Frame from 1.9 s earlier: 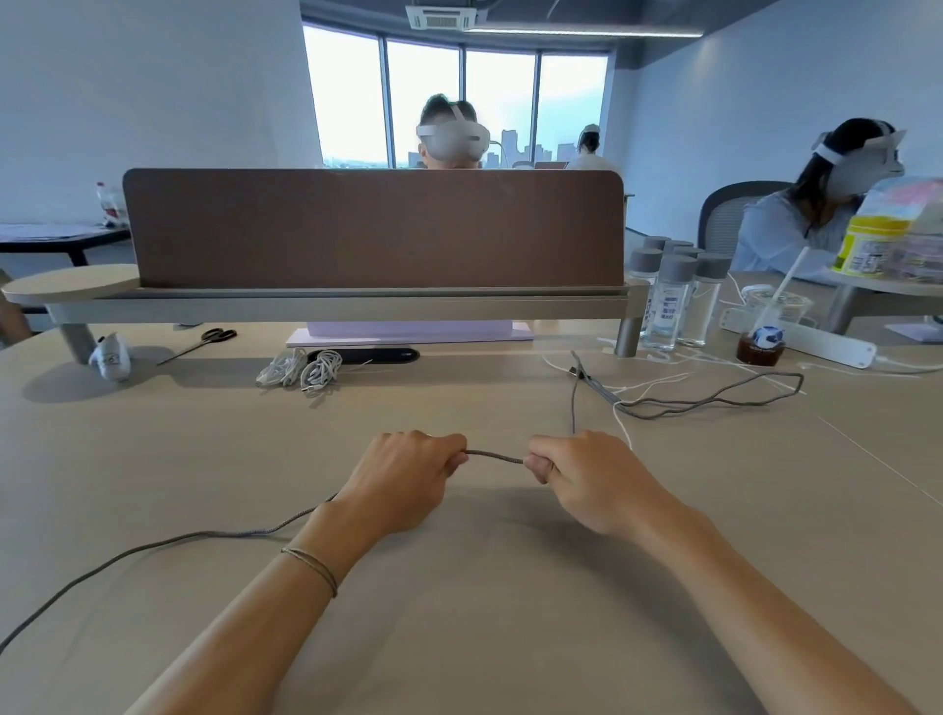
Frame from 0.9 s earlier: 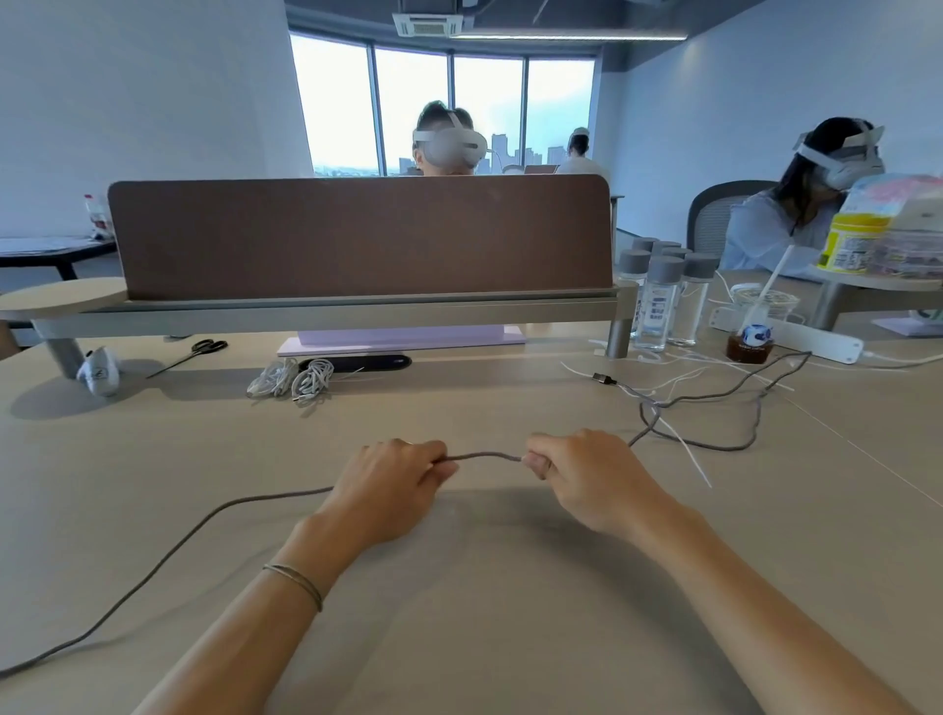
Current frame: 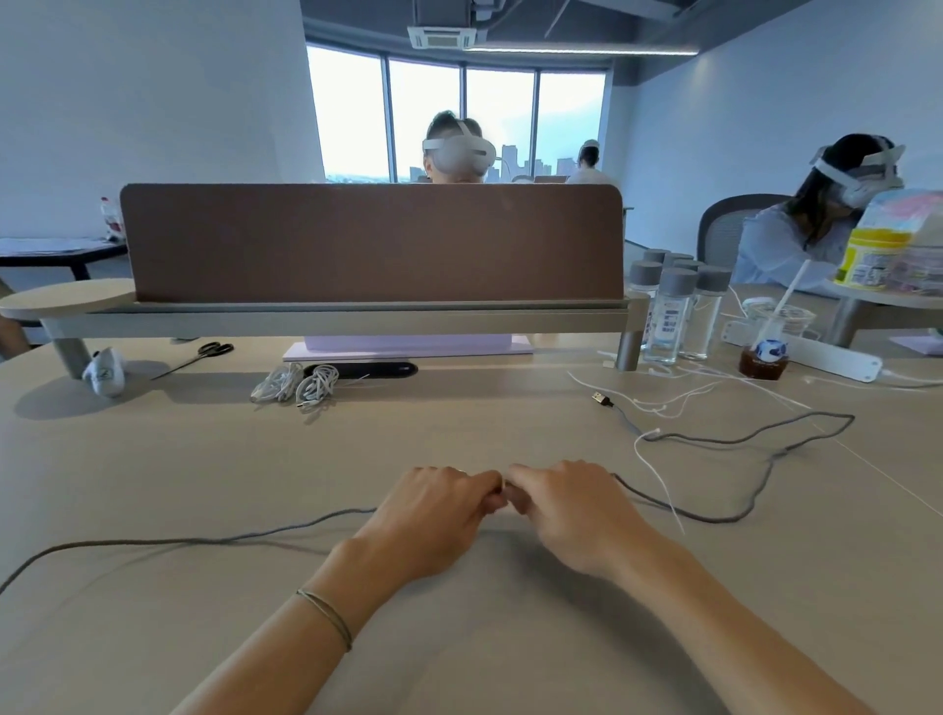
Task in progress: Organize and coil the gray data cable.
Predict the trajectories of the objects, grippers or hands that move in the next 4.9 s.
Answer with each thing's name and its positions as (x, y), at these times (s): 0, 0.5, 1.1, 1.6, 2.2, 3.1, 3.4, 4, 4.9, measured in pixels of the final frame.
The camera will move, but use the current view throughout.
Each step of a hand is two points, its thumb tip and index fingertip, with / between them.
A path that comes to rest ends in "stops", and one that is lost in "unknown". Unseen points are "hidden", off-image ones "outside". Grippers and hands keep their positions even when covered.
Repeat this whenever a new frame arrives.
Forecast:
gray braided data cable: (502, 484) (500, 492) (491, 465) (488, 465) (485, 459) (489, 447) (505, 477) (506, 479) (510, 484)
left hand: (491, 489)/(486, 495) (488, 490)/(480, 501) (443, 458)/(434, 474) (431, 461)/(422, 476) (426, 453)/(412, 472) (423, 444)/(406, 470) (492, 472)/(481, 492) (478, 473)/(472, 486) (504, 483)/(498, 495)
right hand: (516, 489)/(522, 503) (505, 485)/(530, 500) (531, 464)/(549, 485) (526, 463)/(549, 481) (543, 457)/(573, 481) (547, 454)/(567, 476) (517, 483)/(527, 487) (526, 486)/(554, 494) (526, 485)/(523, 489)

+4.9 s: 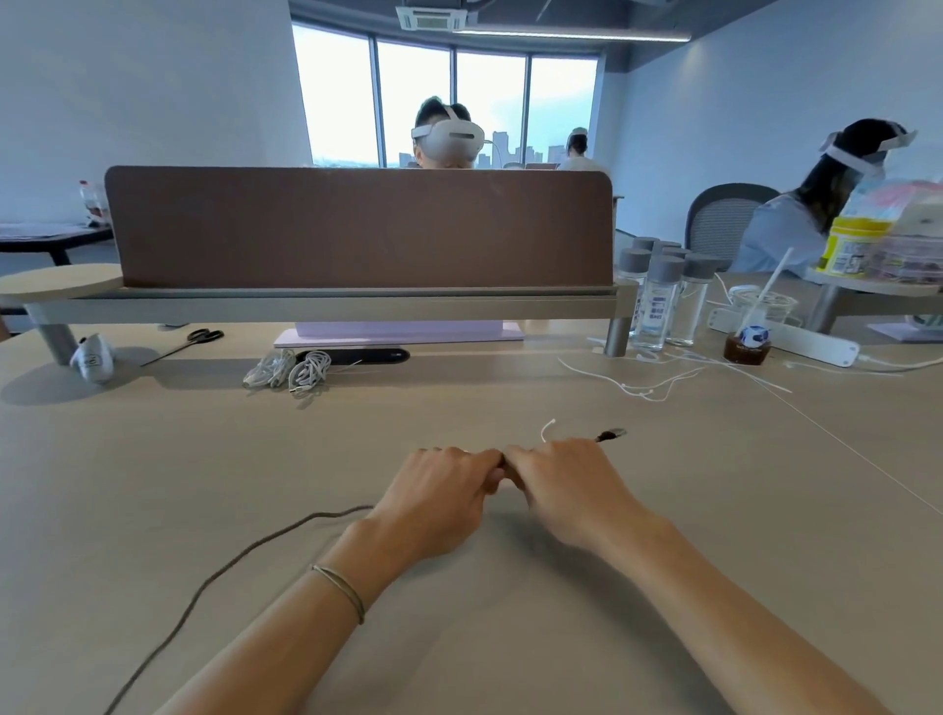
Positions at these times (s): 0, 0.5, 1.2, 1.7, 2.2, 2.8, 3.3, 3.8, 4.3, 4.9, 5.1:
gray braided data cable: (501, 464) (500, 466) (437, 420) (471, 451) (475, 443) (469, 496) (488, 497) (485, 428) (485, 436) (419, 449) (419, 480)
left hand: (495, 464)/(489, 475) (483, 455)/(484, 479) (447, 400)/(471, 407) (466, 412)/(495, 425) (438, 381)/(454, 393) (423, 421)/(440, 447) (503, 447)/(491, 487) (472, 427)/(454, 461) (468, 421)/(493, 465) (425, 414)/(400, 411) (394, 394)/(392, 414)
right hand: (517, 465)/(514, 470) (514, 455)/(522, 474) (499, 446)/(493, 473) (459, 469)/(446, 491) (492, 459)/(491, 476) (525, 479)/(533, 497) (508, 429)/(505, 462) (505, 437)/(493, 462) (485, 436)/(485, 499) (488, 487)/(486, 518) (469, 511)/(453, 537)

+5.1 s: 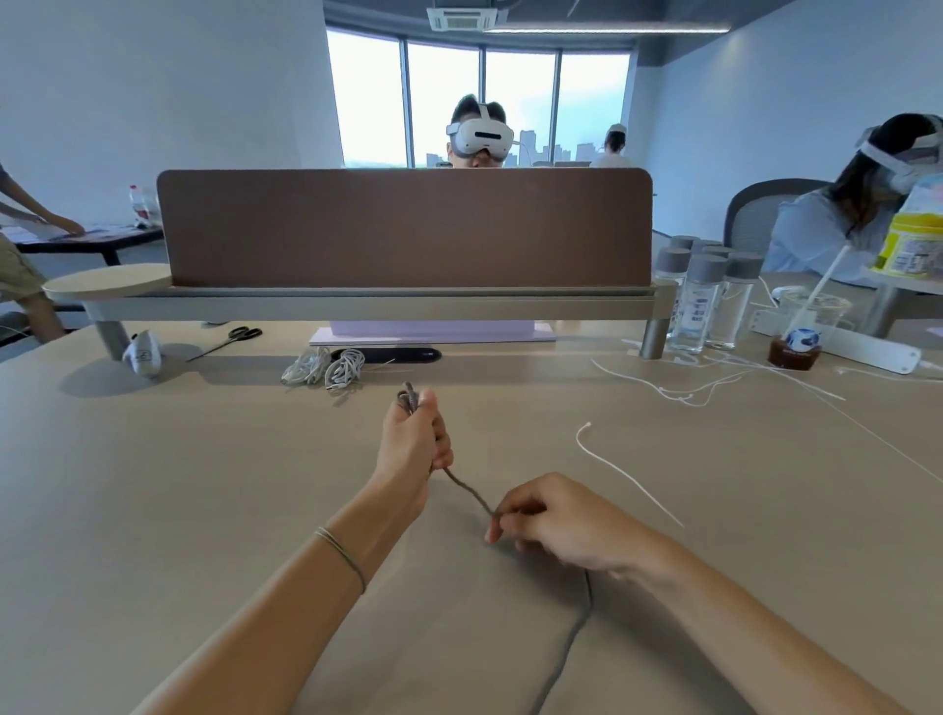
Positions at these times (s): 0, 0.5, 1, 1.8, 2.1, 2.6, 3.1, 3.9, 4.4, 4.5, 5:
gray braided data cable: (455, 479) (499, 484) (526, 485) (498, 453) (496, 450) (425, 433) (411, 440) (516, 483) (509, 492) (509, 486) (427, 454)
left hand: (430, 393)/(428, 412) (502, 412)/(526, 495) (552, 484)/(514, 512) (505, 438)/(533, 472) (501, 432)/(525, 476) (411, 385)/(417, 401) (394, 398)/(412, 408) (547, 521)/(514, 504) (533, 452)/(559, 503) (522, 442)/(559, 471) (390, 404)/(426, 424)
right hand: (505, 513)/(490, 538) (511, 477)/(514, 494) (540, 492)/(553, 489) (547, 448)/(563, 489) (524, 468)/(520, 490) (564, 451)/(548, 472) (533, 465)/(528, 490) (534, 493)/(523, 507) (569, 453)/(575, 474) (562, 449)/(570, 479) (500, 483)/(498, 494)

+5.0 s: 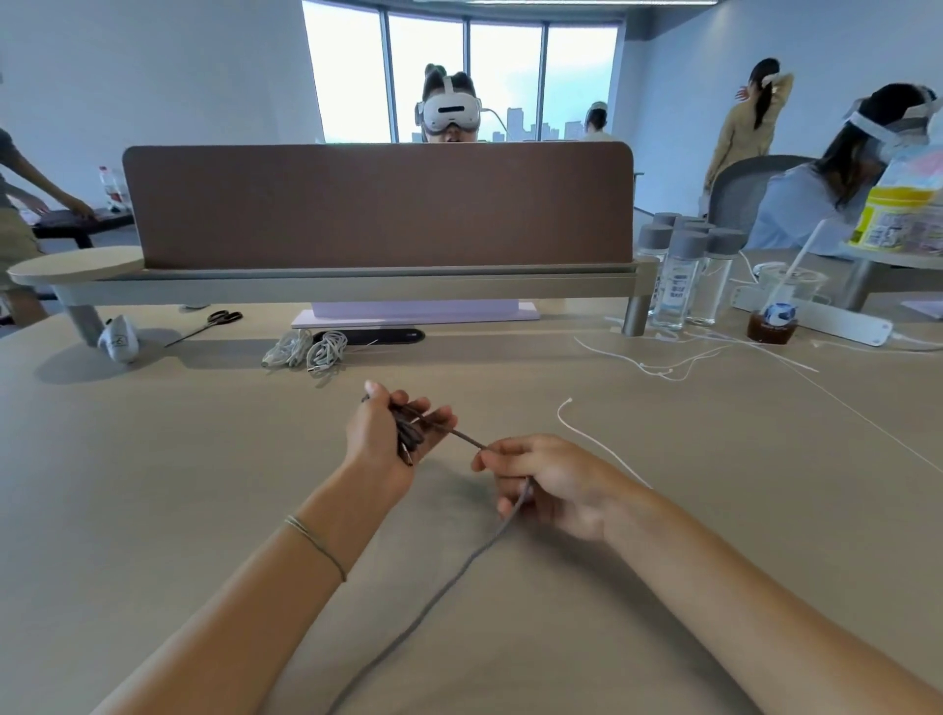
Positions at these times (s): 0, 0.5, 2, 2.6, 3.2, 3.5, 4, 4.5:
gray braided data cable: (407, 432) (416, 411) (476, 465) (436, 427) (444, 405) (510, 473) (471, 461) (431, 437)
left hand: (370, 384)/(406, 402) (398, 361)/(412, 381) (495, 419)/(542, 445) (426, 374)/(432, 398) (461, 384)/(450, 433) (528, 427)/(508, 485) (489, 419)/(532, 438) (422, 378)/(432, 403)
right hand: (480, 458)/(477, 469) (517, 448)/(508, 456) (528, 452)/(563, 457) (456, 508)/(441, 488) (487, 476)/(484, 497) (529, 403)/(535, 427) (522, 432)/(534, 472) (464, 502)/(450, 502)

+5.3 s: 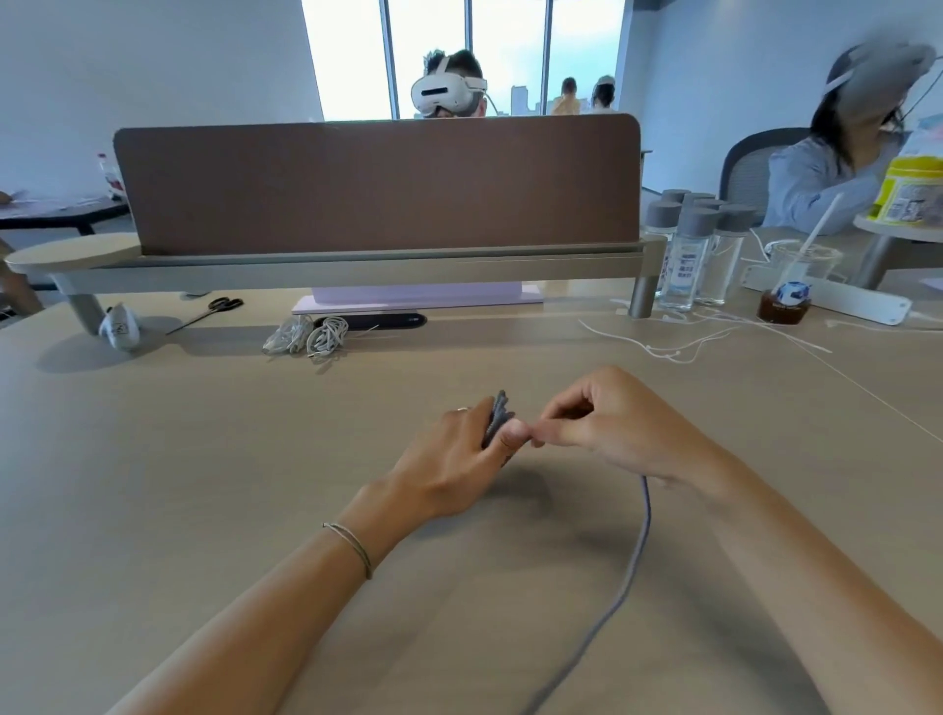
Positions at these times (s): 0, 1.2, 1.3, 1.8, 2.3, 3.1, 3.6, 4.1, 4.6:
gray braided data cable: (497, 419) (432, 424) (398, 376) (469, 409) (494, 440) (385, 380) (431, 389) (495, 440) (454, 425)
left hand: (525, 417)/(495, 443) (412, 360)/(423, 391) (419, 357)/(421, 390) (496, 405)/(462, 426) (521, 446)/(522, 465) (401, 368)/(406, 388) (455, 373)/(437, 411) (519, 472)/(509, 466) (461, 387)/(497, 404)
right hand: (525, 429)/(534, 443) (452, 520)/(438, 508) (449, 521)/(434, 501) (507, 454)/(523, 466) (530, 402)/(565, 428) (444, 517)/(430, 503) (506, 441)/(508, 467) (526, 391)/(555, 422) (506, 433)/(502, 455)

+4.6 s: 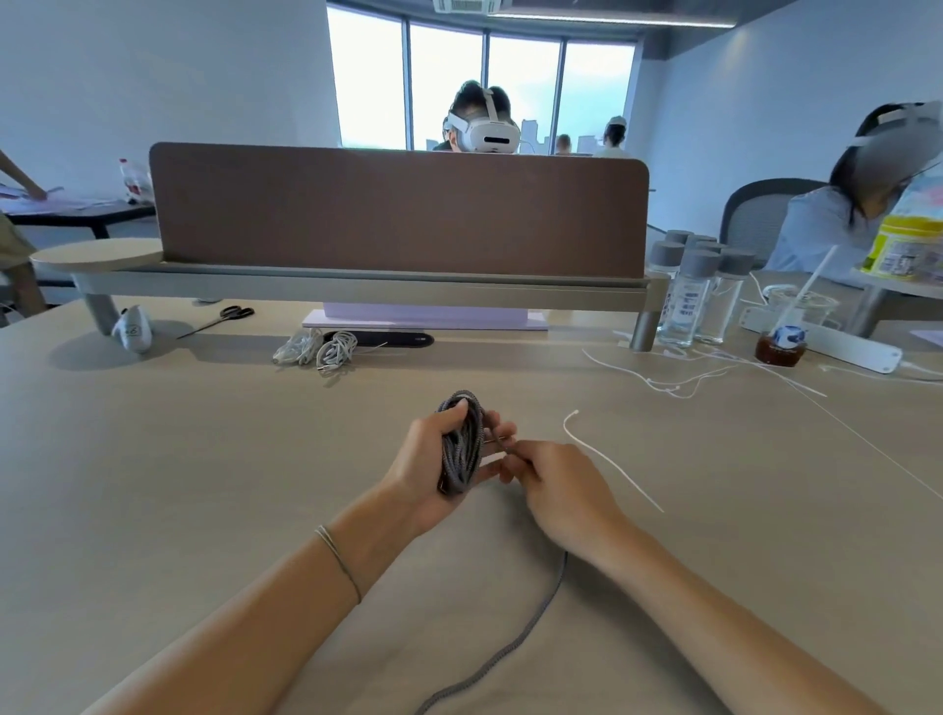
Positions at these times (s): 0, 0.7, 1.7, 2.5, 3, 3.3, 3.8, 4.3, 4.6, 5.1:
gray braided data cable: (461, 445) (402, 392) (476, 460) (414, 394) (499, 445) (488, 453) (464, 449) (411, 396) (468, 426) (500, 467)
left hand: (470, 408)/(505, 427) (428, 367)/(412, 409) (497, 428)/(529, 443) (434, 366)/(426, 415) (495, 424)/(483, 467) (515, 475)/(515, 472) (469, 413)/(504, 433) (438, 367)/(423, 416) (460, 383)/(458, 435) (525, 489)/(527, 487)
right hand: (511, 456)/(506, 477) (452, 527)/(435, 505) (539, 422)/(551, 466) (439, 535)/(438, 537) (553, 396)/(539, 429) (556, 399)/(558, 442) (494, 474)/(502, 484) (439, 523)/(444, 535) (490, 462)/(489, 481) (525, 406)/(547, 453)

